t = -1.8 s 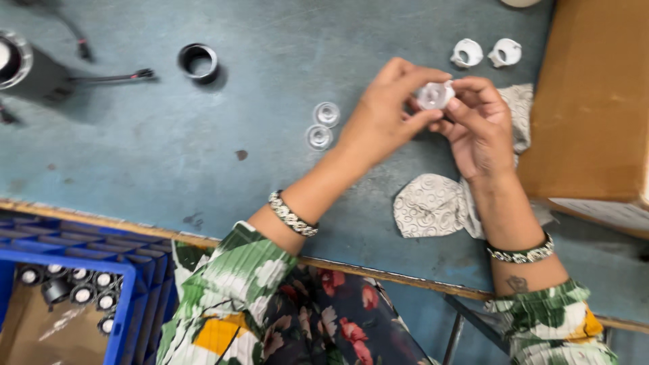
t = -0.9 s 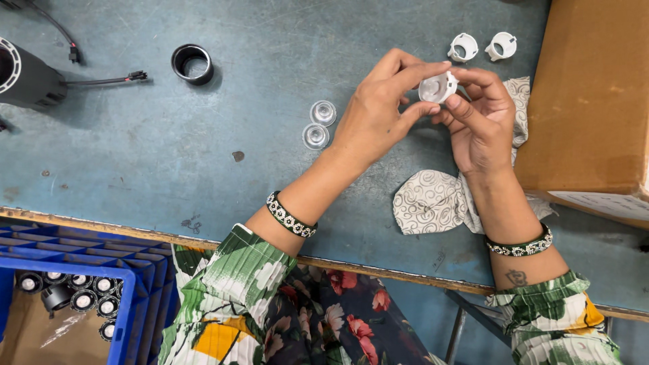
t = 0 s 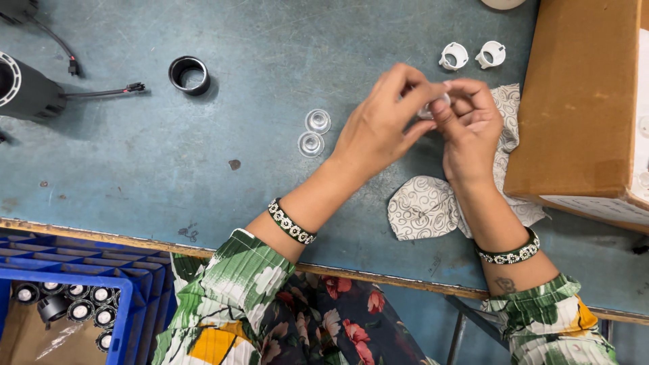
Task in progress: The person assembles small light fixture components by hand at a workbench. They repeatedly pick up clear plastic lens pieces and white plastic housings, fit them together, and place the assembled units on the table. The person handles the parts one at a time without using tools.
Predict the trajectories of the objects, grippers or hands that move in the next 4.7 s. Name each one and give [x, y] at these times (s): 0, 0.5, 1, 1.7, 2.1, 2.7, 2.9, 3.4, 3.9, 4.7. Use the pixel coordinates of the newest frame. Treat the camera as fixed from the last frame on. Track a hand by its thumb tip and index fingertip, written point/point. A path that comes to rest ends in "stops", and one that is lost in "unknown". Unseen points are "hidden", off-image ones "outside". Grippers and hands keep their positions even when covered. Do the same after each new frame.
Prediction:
clear plastic lens: [430, 107] [435, 110] [434, 113] [440, 109] [438, 111] [441, 119] [440, 120] [438, 110] [440, 114] [439, 117]
left hand: [435, 119]/[441, 90] [434, 105]/[433, 90] [433, 111]/[428, 98] [435, 111]/[438, 91] [436, 111]/[438, 91] [439, 116]/[437, 102] [439, 117]/[437, 105] [439, 109]/[440, 87] [441, 113]/[440, 91] [435, 115]/[433, 99]
right hand: [437, 102]/[449, 86] [443, 102]/[447, 93] [442, 104]/[441, 93] [448, 105]/[449, 93] [451, 102]/[449, 93] [451, 108]/[449, 101] [451, 110]/[448, 104] [456, 101]/[446, 84] [450, 104]/[446, 86] [450, 104]/[441, 90]

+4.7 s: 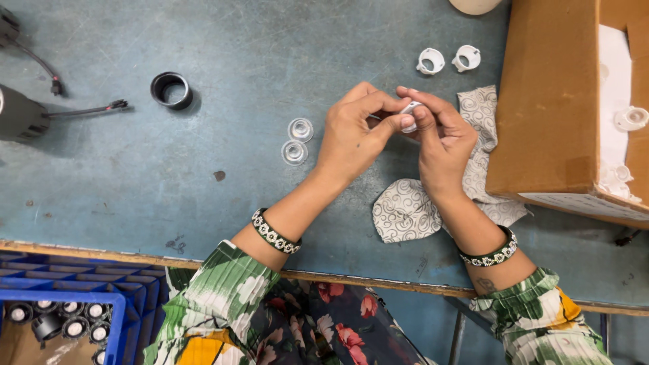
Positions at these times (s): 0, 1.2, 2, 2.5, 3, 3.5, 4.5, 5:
clear plastic lens: [411, 121] [395, 102] [399, 105] [401, 112] [404, 120] [400, 108] [407, 113] [408, 122]
white plastic housing: [409, 113] [404, 100] [410, 102] [408, 105] [405, 108] [401, 107] [408, 108] [410, 117]
left hand: [406, 119]/[403, 104] [401, 112]/[398, 82] [403, 120]/[406, 81] [406, 129]/[409, 102] [406, 117]/[399, 106] [396, 104]/[390, 100] [399, 115]/[399, 103] [402, 117]/[401, 110]
right hand: [419, 108]/[411, 96] [403, 115]/[410, 89] [416, 115]/[417, 91] [410, 112]/[408, 95] [416, 110]/[414, 101] [415, 109]/[405, 93] [425, 113]/[417, 101] [420, 123]/[417, 110]

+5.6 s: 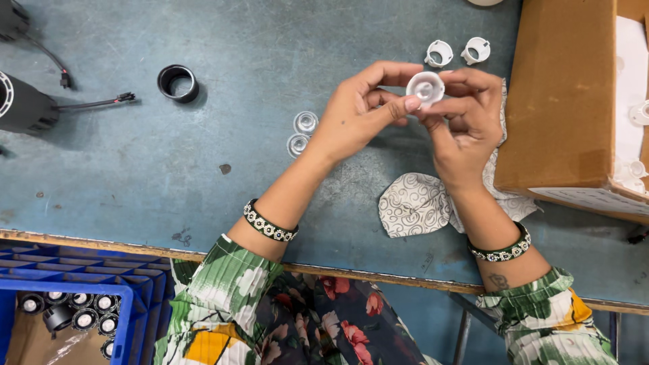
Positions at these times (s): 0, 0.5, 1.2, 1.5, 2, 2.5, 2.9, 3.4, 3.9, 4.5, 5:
clear plastic lens: [425, 89] [420, 108] [425, 113] [423, 118] [438, 116] [444, 125] [438, 118] hidden hidden hidden hidden
white plastic housing: [425, 89] [420, 99] [426, 105] [426, 112] [438, 106] [439, 120] [443, 108] hidden hidden hidden hidden
clear plastic lens: [305, 123] [305, 123] [305, 123] [305, 123] [305, 123] [305, 123] [305, 123] [305, 123] [341, 117] [408, 125] [412, 124]
white plastic housing: [438, 54] [438, 54] [438, 54] [438, 54] [438, 54] [438, 54] [438, 54] [438, 54] [436, 63] [413, 122] [425, 128]
left hand: [410, 102]/[416, 73] [405, 109]/[419, 83] [427, 110]/[423, 90] [422, 108]/[425, 95] [424, 113]/[428, 90] [414, 113]/[432, 107] [422, 107]/[425, 89] [340, 149]/[326, 110] [352, 126]/[354, 104] [411, 136]/[409, 114] [418, 145]/[429, 106]
right hand: [415, 107]/[428, 108] [427, 106]/[430, 85] [441, 112]/[441, 101] [438, 119]/[439, 105] [449, 118]/[457, 96] [433, 136]/[455, 110] [452, 125]/[468, 99] [631, 151]/[634, 133] [438, 81]/[443, 59] [418, 145]/[428, 111] [433, 138]/[433, 114]

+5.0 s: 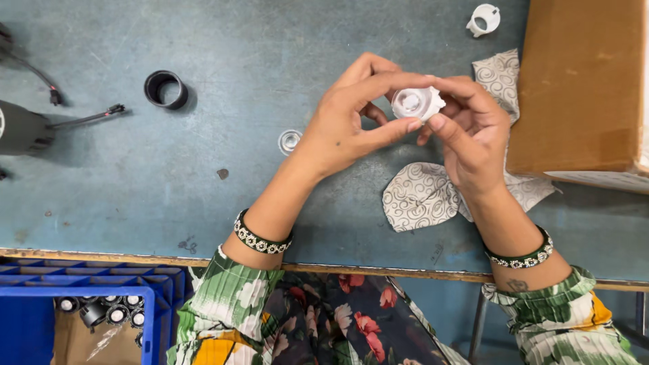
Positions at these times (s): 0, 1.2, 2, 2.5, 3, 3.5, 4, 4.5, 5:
clear plastic lens: [410, 103] [407, 107] [406, 113] [424, 114] [423, 119] [421, 122] [407, 109] [424, 106] [421, 110]
white plastic housing: [430, 102] [428, 107] [414, 112] [427, 107] [428, 111] [425, 115] [410, 108] [421, 103] [426, 105]
left hand: [416, 127]/[425, 82] [416, 127]/[417, 87] [415, 127]/[413, 94] [418, 122]/[415, 91] [419, 117]/[415, 101] [417, 116]/[413, 101] [401, 103]/[406, 85] [418, 123]/[418, 85] [416, 118]/[418, 84]
right hand: [435, 117]/[434, 89] [443, 107]/[428, 87] [433, 114]/[414, 92] [437, 109]/[432, 94] [442, 116]/[429, 100] [438, 113]/[427, 98] [419, 115]/[416, 89] [430, 106]/[423, 90] [431, 106]/[425, 84]

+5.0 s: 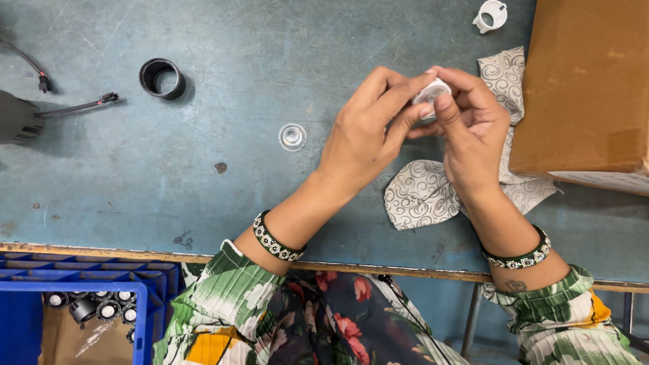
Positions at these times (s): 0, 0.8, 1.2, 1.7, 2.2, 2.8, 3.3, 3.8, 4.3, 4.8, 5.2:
clear plastic lens: [432, 101] [431, 106] [434, 104] [438, 99] [446, 102] [445, 101] [446, 105] [439, 109] [434, 108] stops
left hand: [426, 109]/[431, 74] [426, 115]/[436, 81] [427, 114]/[431, 79] [423, 110]/[430, 75] [430, 115]/[434, 86] [432, 119]/[435, 84] [431, 122]/[437, 85] [438, 126]/[433, 94] [433, 123]/[432, 91] [433, 120]/[432, 90] [425, 112]/[437, 84]
right hand: [441, 97]/[436, 74] [441, 98]/[434, 83] [446, 92]/[441, 75] [427, 113]/[449, 76] [437, 118]/[458, 73] [440, 115]/[463, 77] [439, 117]/[459, 82] [434, 116]/[452, 84] [428, 119]/[446, 88] [429, 116]/[444, 87] [428, 114]/[455, 89]

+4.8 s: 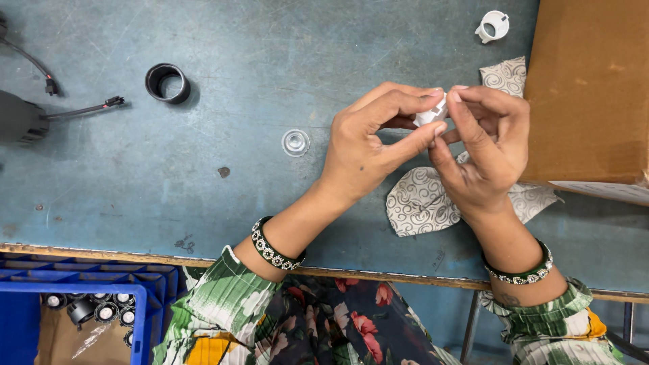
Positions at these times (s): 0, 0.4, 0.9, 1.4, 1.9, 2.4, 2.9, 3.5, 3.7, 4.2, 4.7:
clear plastic lens: [436, 116] [437, 116] [441, 113] [427, 105] [482, 97] hidden hidden hidden hidden hidden hidden
white plastic housing: [430, 112] [435, 109] [441, 108] [428, 105] [483, 94] hidden hidden hidden hidden hidden hidden
clear plastic lens: [295, 143] [295, 143] [295, 143] [295, 143] [295, 143] [327, 166] [320, 191] [395, 123] [394, 119] [378, 117] [389, 117]
white plastic housing: [493, 26] [493, 26] [493, 26] [493, 26] [493, 26] [493, 26] [468, 26] [407, 99] [403, 104] [406, 106] [407, 113]
left hand: [436, 129]/[436, 100] [428, 121]/[441, 94] [422, 118]/[441, 97] [415, 98]/[425, 82] [397, 69]/[400, 36] [321, 159]/[317, 132] [331, 167]/[331, 127] [383, 119]/[398, 89] [384, 114]/[390, 96] [387, 130]/[400, 94] [405, 141]/[401, 94]
right hand: [433, 125]/[448, 97] [431, 122]/[458, 99] [450, 113]/[457, 106] [442, 117]/[445, 85] [472, 114]/[476, 90] [545, 102]/[561, 81] [457, 37]/[468, 26] [407, 116]/[423, 84] [409, 116]/[418, 86] [416, 113]/[413, 92] [414, 121]/[408, 96]

